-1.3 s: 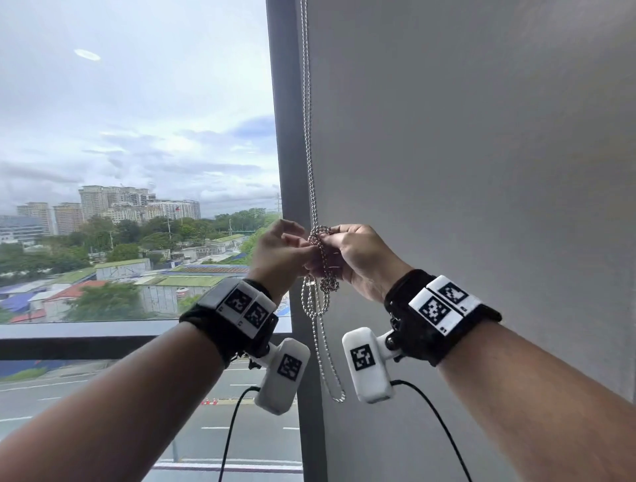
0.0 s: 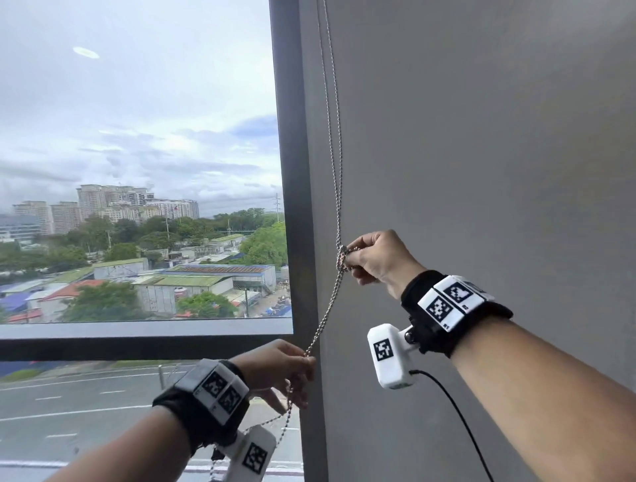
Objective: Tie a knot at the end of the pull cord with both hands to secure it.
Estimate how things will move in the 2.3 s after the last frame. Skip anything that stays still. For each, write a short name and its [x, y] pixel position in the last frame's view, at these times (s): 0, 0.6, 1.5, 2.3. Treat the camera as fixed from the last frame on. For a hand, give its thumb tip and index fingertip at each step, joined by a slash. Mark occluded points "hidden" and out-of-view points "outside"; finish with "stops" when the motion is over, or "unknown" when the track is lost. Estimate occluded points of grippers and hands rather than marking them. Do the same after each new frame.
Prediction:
metal bead pull cord: [341, 258] [320, 279] [312, 291] [340, 289]
left hand: [319, 363]/[312, 379] [314, 289]/[325, 300] [314, 308]/[322, 320] [352, 271]/[311, 262]
right hand: [345, 260]/[345, 255] [321, 276]/[314, 281] [317, 265]/[319, 292] [390, 282]/[393, 277]

